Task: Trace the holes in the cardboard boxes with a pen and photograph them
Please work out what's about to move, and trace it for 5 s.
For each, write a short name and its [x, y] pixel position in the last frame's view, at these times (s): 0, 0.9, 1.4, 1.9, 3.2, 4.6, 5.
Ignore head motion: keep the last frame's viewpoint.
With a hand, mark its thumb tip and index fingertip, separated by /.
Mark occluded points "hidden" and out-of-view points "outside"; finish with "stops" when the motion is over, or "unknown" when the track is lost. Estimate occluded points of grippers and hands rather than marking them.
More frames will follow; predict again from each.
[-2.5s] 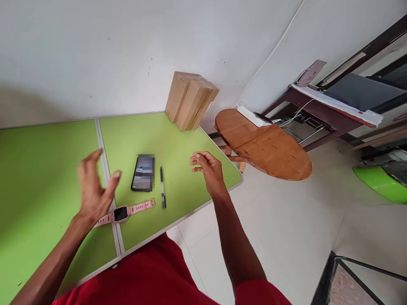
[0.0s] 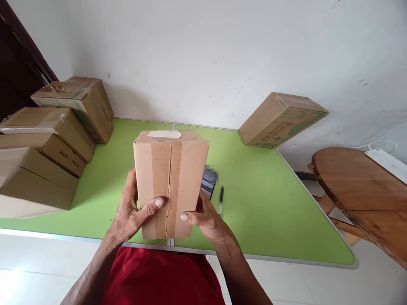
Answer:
plain taped cardboard box with a hole: [170, 182] [213, 193] [208, 192] [202, 190] [146, 189] [114, 190] [138, 192]
left hand: [160, 196]/[149, 167] [157, 200]/[148, 172] [152, 187]/[163, 177] [185, 225]/[173, 192] unknown
right hand: [180, 213]/[174, 184] [245, 187]/[215, 172] unknown

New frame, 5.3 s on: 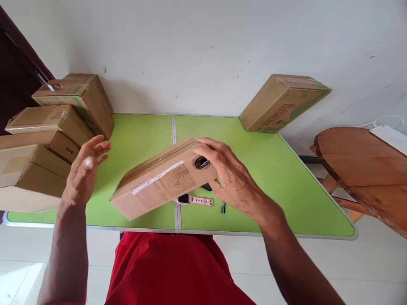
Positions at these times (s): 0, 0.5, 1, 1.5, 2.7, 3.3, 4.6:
plain taped cardboard box with a hole: [162, 178] [175, 185] [186, 169] [184, 169] [189, 167] [189, 168] [193, 170]
left hand: [94, 159]/[108, 139] [181, 173]/[175, 138] [189, 160]/[172, 127] [188, 149]/[171, 126] [192, 138]/[175, 120] [189, 139]/[180, 117] [199, 170]/[172, 118]
right hand: [219, 174]/[189, 151] [204, 164]/[202, 123] [190, 152]/[201, 127] [187, 151]/[200, 131] [193, 137]/[201, 125] [191, 137]/[201, 128] [194, 144]/[200, 132]

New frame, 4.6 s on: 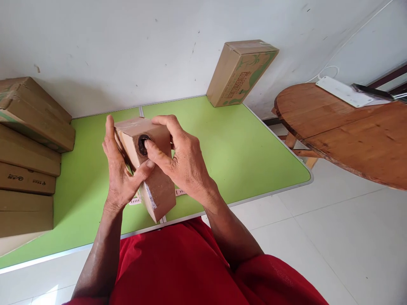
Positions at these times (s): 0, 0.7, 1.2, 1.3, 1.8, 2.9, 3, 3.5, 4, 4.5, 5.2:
plain taped cardboard box with a hole: [150, 168] [92, 165] [120, 168] [123, 169] [137, 170] [137, 170] [138, 169] [135, 170] [121, 167] [117, 164] [113, 162]
black and grey pen: [197, 174] [197, 174] [205, 174] [210, 173] [155, 147] [172, 141] [171, 139] [168, 148] [176, 158] [163, 164] [162, 163]
left hand: [156, 167]/[114, 118] [75, 171]/[43, 138] [105, 163]/[78, 129] [109, 163]/[80, 129] [133, 162]/[102, 125] [132, 162]/[106, 125] [133, 163]/[105, 125] [129, 165]/[101, 126] [108, 162]/[83, 131] [109, 163]/[81, 129] [105, 166]/[74, 129]
right hand: [142, 142]/[147, 126] [211, 151]/[205, 150] [220, 167]/[209, 174] [225, 162]/[217, 171] [154, 149]/[147, 141] [149, 143]/[149, 145] [151, 139]/[149, 142] [138, 146]/[133, 138] [176, 153]/[165, 150] [169, 157]/[160, 159] [186, 160]/[198, 159]

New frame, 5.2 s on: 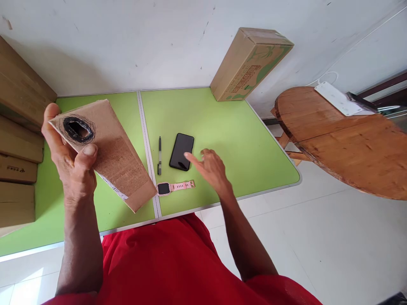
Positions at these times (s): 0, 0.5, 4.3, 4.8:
plain taped cardboard box with a hole: [107, 152] [106, 155] hidden [122, 168]
black smartphone: [182, 152] [176, 146] [120, 180] [168, 160]
right hand: [185, 153]/[197, 154] [170, 152]/[179, 150] [153, 151]/[138, 172] [187, 144]/[155, 148]

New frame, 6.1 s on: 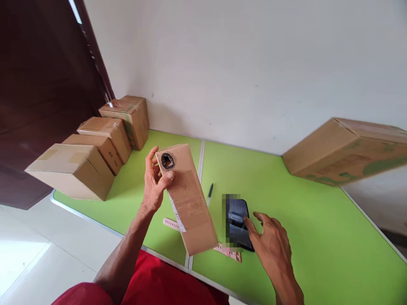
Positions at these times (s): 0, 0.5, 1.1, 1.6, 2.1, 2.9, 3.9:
plain taped cardboard box with a hole: [187, 197] [170, 148] [160, 120] stops
cardboard box with green print: [347, 152] [347, 152] [347, 152] [347, 152] [347, 152] [347, 148] [305, 166]

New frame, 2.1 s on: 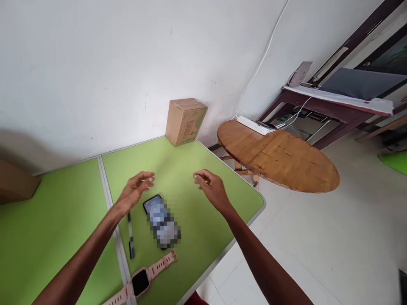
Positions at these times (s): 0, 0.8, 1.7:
cardboard box with green print: [186, 121] [182, 125] [171, 151]
left hand: [156, 178]/[154, 176] [170, 128]/[166, 129] [155, 160]/[142, 148]
right hand: [191, 176]/[190, 179] [212, 125]/[196, 135] [201, 142]/[187, 148]

